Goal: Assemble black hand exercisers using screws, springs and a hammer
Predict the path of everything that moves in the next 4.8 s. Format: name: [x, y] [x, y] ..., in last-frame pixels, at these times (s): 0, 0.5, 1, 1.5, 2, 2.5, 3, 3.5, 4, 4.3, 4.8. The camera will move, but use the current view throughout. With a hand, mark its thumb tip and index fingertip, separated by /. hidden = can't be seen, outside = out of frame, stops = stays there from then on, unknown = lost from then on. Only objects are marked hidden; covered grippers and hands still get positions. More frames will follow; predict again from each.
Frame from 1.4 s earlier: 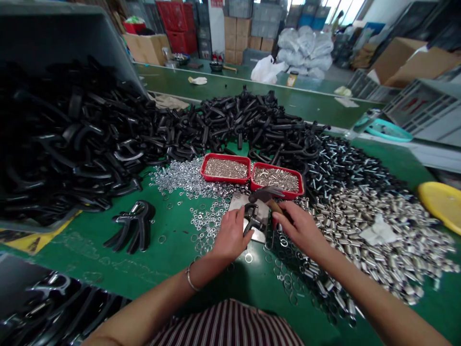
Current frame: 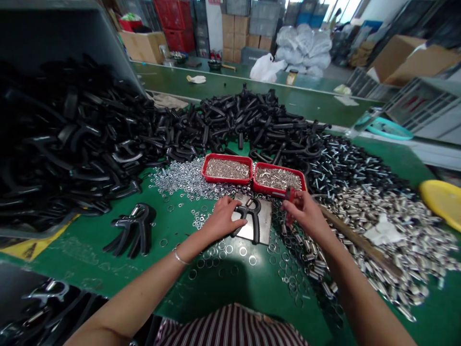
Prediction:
red-handled screwdriver: [290, 208] [265, 196] [257, 203] [270, 195] [251, 204] [273, 205] hidden hidden hidden hidden [283, 211]
left hand: [245, 221]/[242, 207] [247, 219]/[243, 208] [247, 221]/[243, 208] [246, 221]/[242, 208] [247, 221]/[243, 207] [247, 222]/[243, 210] [220, 167]/[221, 169] [218, 166]/[220, 167] [236, 205]/[237, 206] [250, 209]/[246, 211] [247, 214]/[250, 211]
right hand: [282, 202]/[286, 201] [262, 193]/[261, 196] [249, 201]/[252, 201] [264, 193]/[264, 195] [248, 204]/[252, 203] [273, 209]/[278, 210] [238, 172]/[239, 175] [235, 172]/[235, 172] [239, 164]/[239, 165] [260, 196]/[257, 195] [256, 210]/[257, 212]

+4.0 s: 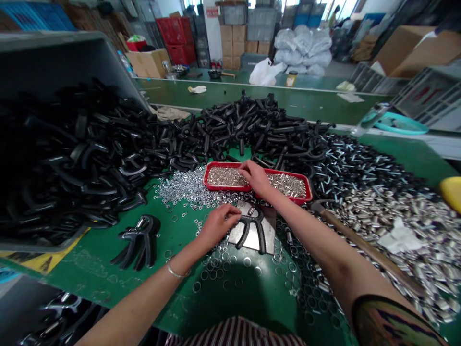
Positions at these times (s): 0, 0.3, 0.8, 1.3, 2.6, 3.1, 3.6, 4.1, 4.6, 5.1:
wooden-handled claw hammer: [360, 242] [360, 242] [360, 242] [360, 242] [350, 234] [321, 244] [298, 242] [304, 246] [308, 251] [308, 252]
left hand: [238, 214]/[239, 214] [254, 217]/[250, 218] [251, 222]/[254, 219] [232, 178]/[233, 182] [224, 173]/[226, 173] [225, 170]/[226, 171] [223, 171]/[227, 170] [252, 209]/[253, 212] [259, 205]/[259, 208] [261, 206]/[261, 209]
right hand: [241, 171]/[240, 172] [263, 203]/[260, 202] [260, 218]/[261, 220] [254, 220]/[254, 222] [334, 228]/[337, 224] [311, 241]/[311, 240] [279, 231]/[282, 235] [284, 226]/[287, 236] [295, 229]/[293, 235] [294, 229]/[291, 235]

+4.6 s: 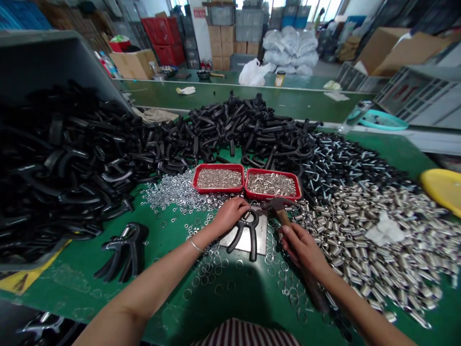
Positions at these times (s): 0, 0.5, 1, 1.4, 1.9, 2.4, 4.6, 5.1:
wooden-handled claw hammer: [297, 250] [298, 251] [298, 251] [298, 249] [294, 229] [290, 241] [305, 255] [305, 255]
black hand exerciser: [246, 229] [246, 230] [245, 230] [246, 230] [247, 231] [249, 233] [123, 248] [123, 248]
left hand: [249, 207]/[250, 210] [251, 207]/[252, 211] [253, 208]/[253, 211] [254, 213]/[251, 212] [238, 235]/[237, 234] [239, 234]/[237, 233] [168, 224]/[175, 221] unknown
right hand: [284, 229]/[283, 235] [284, 229]/[282, 235] [284, 230]/[281, 235] [284, 228]/[283, 236] [274, 220]/[276, 224] [269, 233]/[274, 236] unknown

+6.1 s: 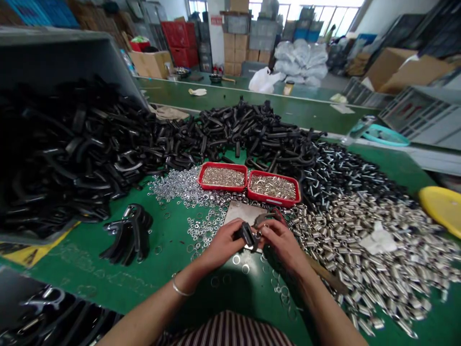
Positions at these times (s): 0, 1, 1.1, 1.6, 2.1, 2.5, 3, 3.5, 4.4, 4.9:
black exerciser handle with adjustment screw: [247, 235] [244, 221] [245, 222] [223, 227] [224, 213] [237, 218] [241, 226] [242, 233] [240, 232] [242, 219]
left hand: [251, 236]/[254, 234] [249, 224]/[245, 213] [252, 229]/[249, 219] [227, 209]/[230, 215] [230, 201]/[233, 206] [240, 207]/[239, 210] [242, 207]/[243, 212] [249, 208]/[248, 214] stops
right hand: [264, 228]/[261, 228] [261, 218]/[261, 217] [259, 218]/[260, 219] [239, 208]/[239, 210] [246, 208]/[243, 207] [246, 219]/[246, 219] [258, 227]/[255, 219] [319, 199]/[314, 198] [260, 230]/[255, 222] [257, 214]/[250, 243]

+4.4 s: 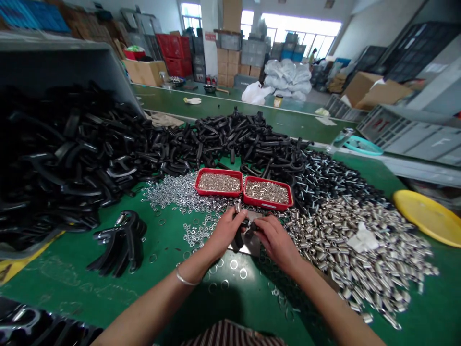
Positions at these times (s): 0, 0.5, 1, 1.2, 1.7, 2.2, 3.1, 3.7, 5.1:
wooden-handled claw hammer: [295, 261] [295, 261] [295, 261] [295, 261] [295, 261] [308, 245] [319, 240] [296, 243] [294, 251]
black exerciser handle with adjustment screw: [238, 235] [240, 222] [237, 224] [240, 228] [241, 229] [237, 223] [237, 223] [240, 226] [245, 228]
left hand: [246, 210]/[245, 217] [247, 213]/[243, 218] [241, 210]/[241, 215] [243, 213]/[242, 216] [246, 216]/[245, 220] [256, 196]/[255, 198] [243, 206]/[244, 206] [249, 219]/[244, 214] [238, 209]/[239, 190]
right hand: [257, 232]/[252, 225] [254, 217]/[248, 245] [243, 227]/[245, 236] [248, 222]/[241, 243] [253, 234]/[254, 232] [288, 239]/[288, 235] [303, 232]/[305, 231] [283, 236]/[278, 225] [256, 218]/[246, 223]

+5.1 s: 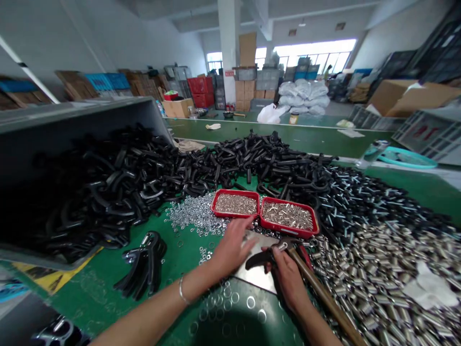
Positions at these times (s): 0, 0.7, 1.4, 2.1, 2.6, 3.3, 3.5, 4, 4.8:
black exerciser handle with adjustment screw: [262, 259] [268, 268] [267, 285] [261, 303] [257, 275] stops
black hooked exerciser handle: hidden hidden [248, 270] [256, 269] [258, 249] [249, 255] [249, 255] [256, 247] [258, 247]
left hand: [254, 235]/[255, 215] [217, 178]/[218, 181] [259, 245]/[261, 255] [264, 276]/[260, 263] [265, 257]/[258, 250] [278, 213]/[277, 215] [278, 210]/[279, 210] [257, 250]/[256, 254] [259, 252]/[258, 256]
right hand: [275, 248]/[264, 252] [275, 249]/[271, 255] [270, 254]/[274, 263] [267, 272]/[263, 279] [279, 232]/[277, 233] [282, 213]/[281, 214] [290, 207]/[290, 206] [271, 243]/[272, 247] [287, 251]/[290, 248]

